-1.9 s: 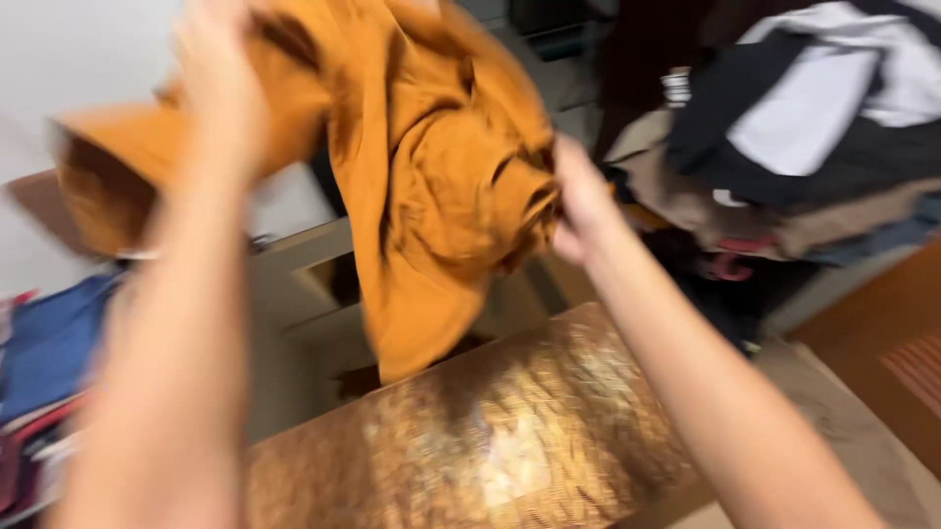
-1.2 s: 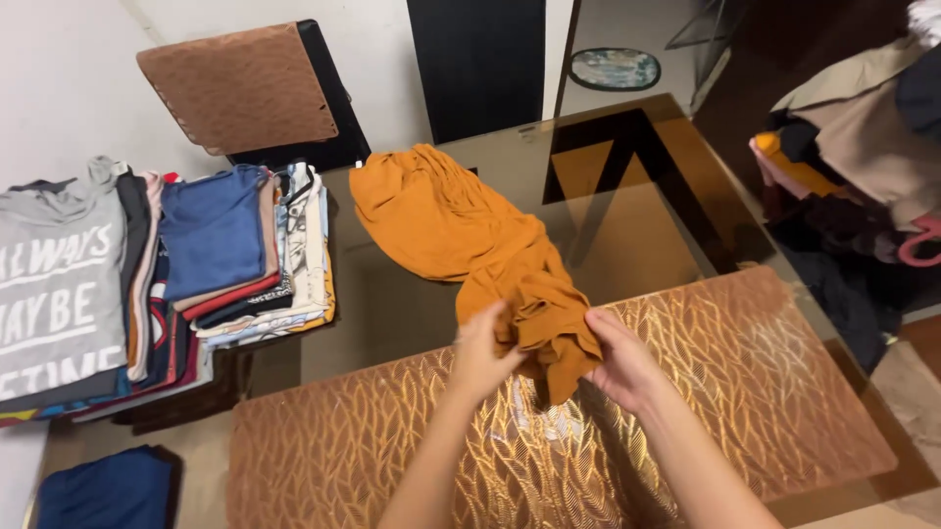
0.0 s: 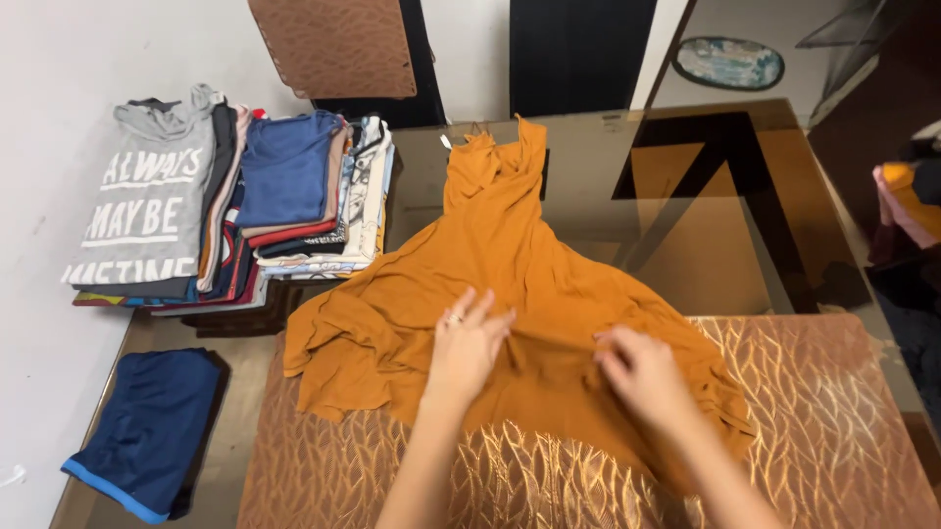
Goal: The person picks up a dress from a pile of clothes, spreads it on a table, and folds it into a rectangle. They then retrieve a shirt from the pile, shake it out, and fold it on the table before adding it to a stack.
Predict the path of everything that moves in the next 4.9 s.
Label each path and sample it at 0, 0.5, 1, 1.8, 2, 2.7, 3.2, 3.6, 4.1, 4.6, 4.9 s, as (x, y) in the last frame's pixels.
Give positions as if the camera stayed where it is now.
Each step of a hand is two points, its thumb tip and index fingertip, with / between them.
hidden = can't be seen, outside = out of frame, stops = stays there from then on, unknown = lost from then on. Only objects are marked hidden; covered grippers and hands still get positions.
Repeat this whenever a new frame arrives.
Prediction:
mustard orange strappy dress: (522, 316) (536, 347) (519, 360) (531, 357) (515, 349) (537, 338) (524, 345) (538, 361) (547, 314) (537, 242) (526, 111)
left hand: (504, 339)/(505, 325) (552, 326)/(528, 284) (502, 313)/(514, 273) (524, 368)/(510, 337) (414, 293)/(413, 292) (521, 365)/(518, 354) (479, 348)/(453, 316) (464, 276)/(477, 279) (436, 211)/(458, 210) (406, 114)/(435, 26) outside
right hand: (597, 365)/(601, 352) (633, 287)/(621, 286) (607, 344)/(596, 303) (553, 391)/(553, 370) (652, 356)/(648, 334) (576, 332)/(576, 328) (600, 260)/(571, 268) (653, 324)/(627, 269) (717, 176)/(684, 185) (687, 55)/outside outside

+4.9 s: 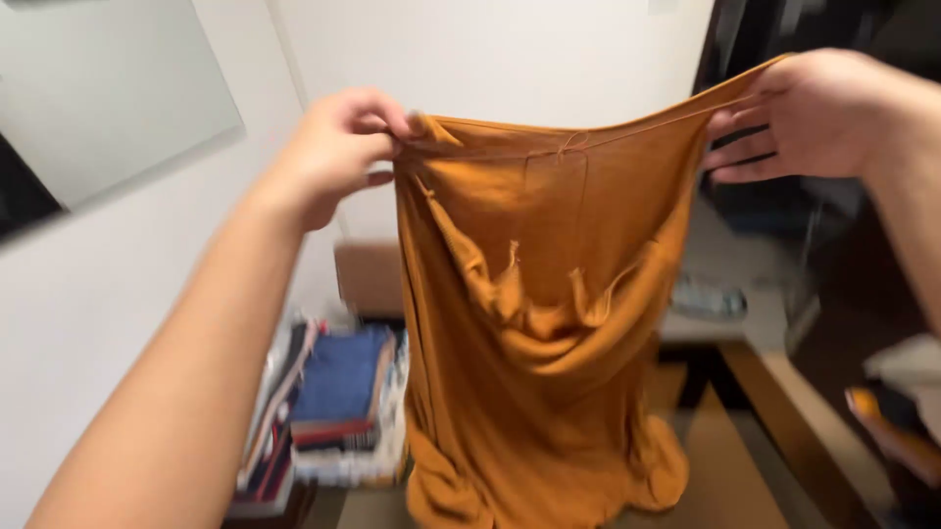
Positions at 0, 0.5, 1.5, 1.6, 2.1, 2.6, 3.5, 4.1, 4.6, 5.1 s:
mustard orange strappy dress: (541, 331) (547, 207) (683, 139) (670, 85) (704, 199) (642, 211) (592, 177) (559, 151) (592, 157) (605, 172)
left hand: (400, 150)/(410, 119) outside outside outside (408, 72)/(447, 76) (291, 76)/(295, 58) (270, 72)/(286, 99) (245, 38)/(280, 61) outside/(247, 9) outside
right hand: (739, 87)/(704, 113) outside outside outside outside outside outside outside outside outside

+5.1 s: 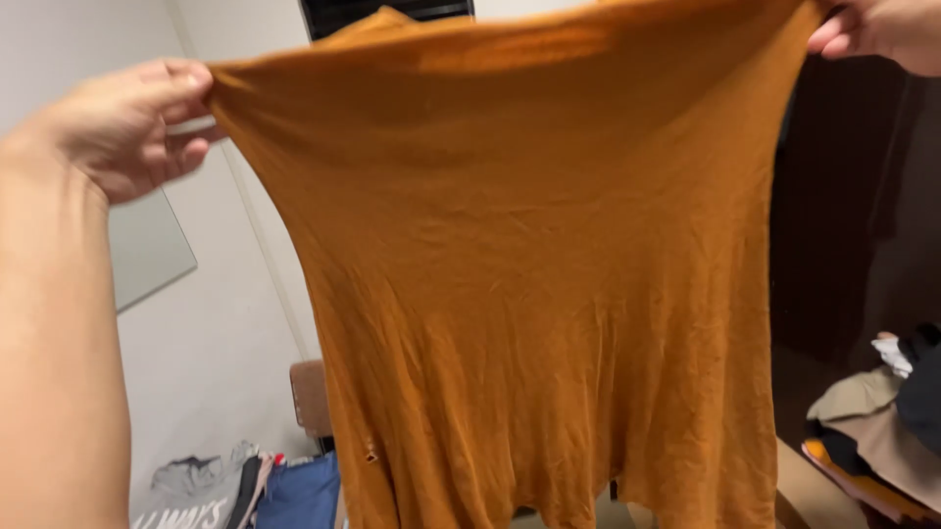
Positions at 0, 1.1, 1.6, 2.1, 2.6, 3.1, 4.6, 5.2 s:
mustard orange strappy dress: (544, 264) (754, 341) (630, 528) (614, 521) outside outside outside outside
left hand: (211, 77)/(217, 85) (465, 249)/(467, 238) outside outside outside outside outside outside

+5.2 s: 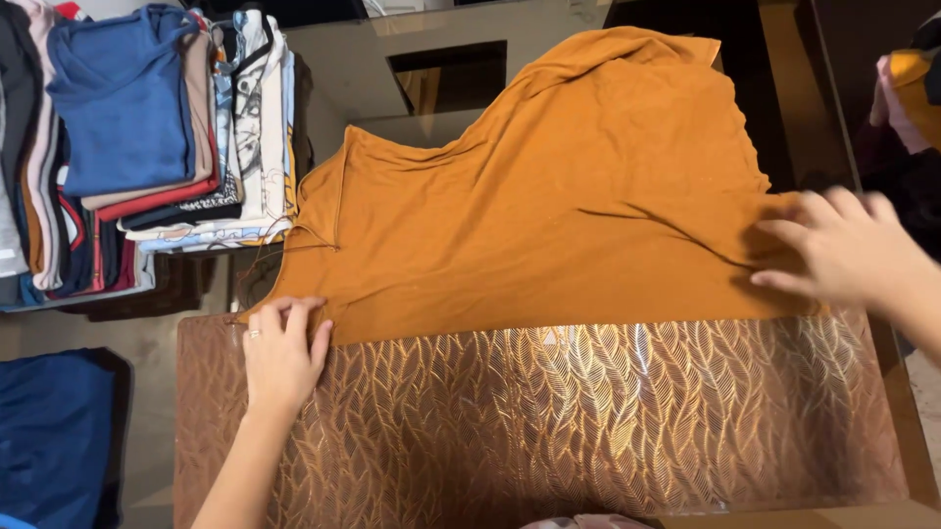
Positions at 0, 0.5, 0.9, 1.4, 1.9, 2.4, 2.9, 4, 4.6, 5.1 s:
mustard orange strappy dress: (559, 213) (553, 217) (544, 260) (556, 279) (559, 255) (564, 235) (554, 239) (545, 320) (529, 332) (534, 322)
left hand: (330, 322)/(316, 299) (300, 333)/(292, 317) (319, 332)/(300, 323) (349, 204)/(348, 174) (331, 188)/(321, 178) (329, 189)/(321, 181) (321, 186)/(316, 176) (315, 354)/(322, 330) (468, 287)/(472, 259) (690, 349)/(719, 289)
right hand: (766, 276)/(772, 223) (801, 319)/(782, 285) (762, 318)/(778, 303) (662, 113)/(662, 81) (675, 93)/(682, 47) (665, 40)/(664, 10) (664, 42)/(653, 30) (805, 404)/(770, 362) (758, 314)/(769, 271) (796, 367)/(811, 360)

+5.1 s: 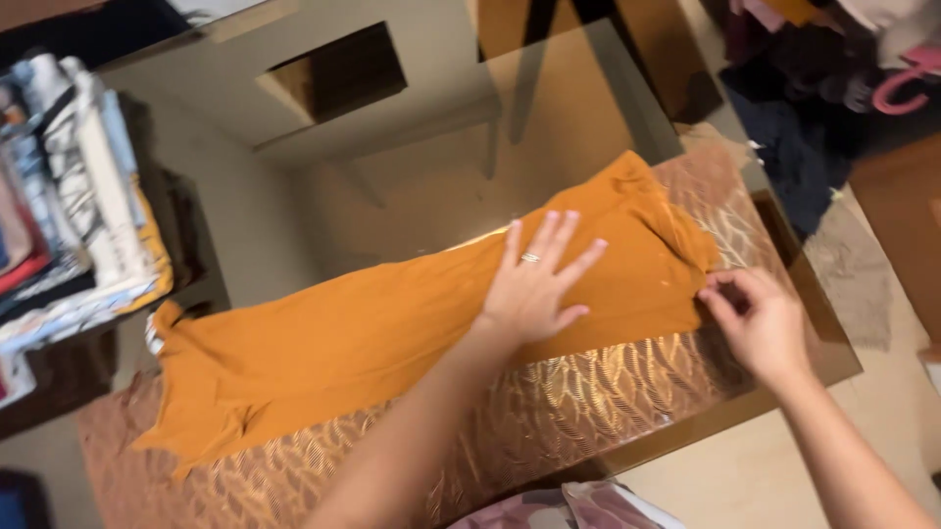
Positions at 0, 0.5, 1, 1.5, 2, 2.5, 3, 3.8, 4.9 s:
mustard orange strappy dress: (441, 316) (426, 312) (463, 304) (447, 299) (456, 296) (463, 297) (471, 308) (476, 298) (478, 307)
left hand: (594, 307)/(605, 240) (654, 186)/(666, 163) (406, 175)/(409, 165) (233, 279)/(213, 283) (218, 285)/(210, 272) (291, 388)/(225, 351) (146, 354)/(95, 336) (380, 272)/(379, 255) (465, 214)/(478, 198)
right hand: (706, 296)/(720, 285) (708, 292)/(721, 282) (661, 234)/(717, 216) (599, 185)/(608, 158) (629, 169)/(629, 156) (610, 331)/(618, 315) (677, 227)/(699, 195) (697, 140)/(682, 130) (679, 236)/(720, 217)

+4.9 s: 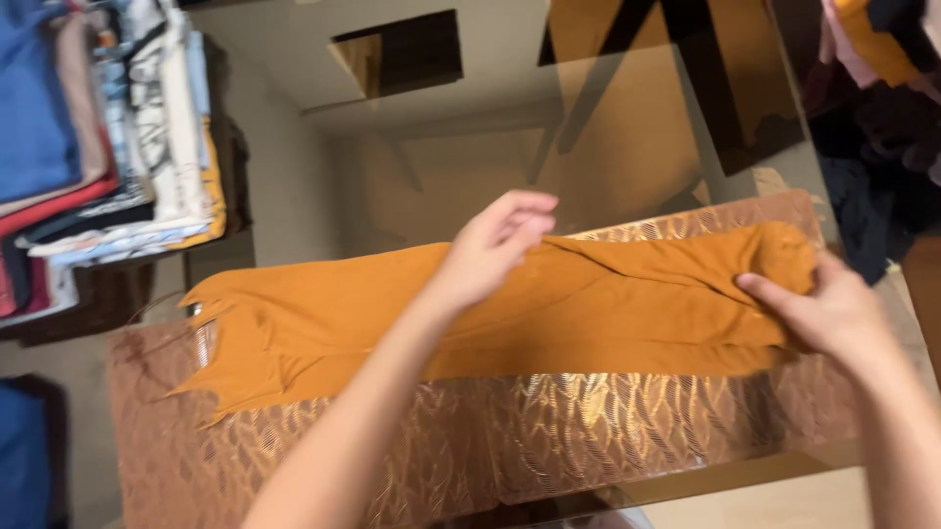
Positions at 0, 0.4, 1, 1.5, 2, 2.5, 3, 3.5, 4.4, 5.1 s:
mustard orange strappy dress: (515, 312) (434, 309) (461, 320) (382, 330) (339, 338) (352, 351) (351, 189) (414, 270) (404, 269) (364, 267)
left hand: (539, 220)/(551, 206) (506, 277)/(522, 273) (471, 315)/(423, 271) (487, 376)/(411, 329) (317, 399)/(345, 363) (358, 323)/(335, 228) (257, 255)/(243, 167) (318, 332)/(319, 317) (375, 236)/(356, 235) (359, 259)/(393, 233)
right hand: (741, 279)/(782, 267) (616, 274)/(631, 243) (583, 294)/(624, 285) (367, 319)/(415, 254) (386, 312)/(418, 292) (385, 330)/(391, 284) (418, 233)/(401, 188) (501, 300)/(511, 280) (400, 223)/(413, 200) (274, 246)/(269, 240)

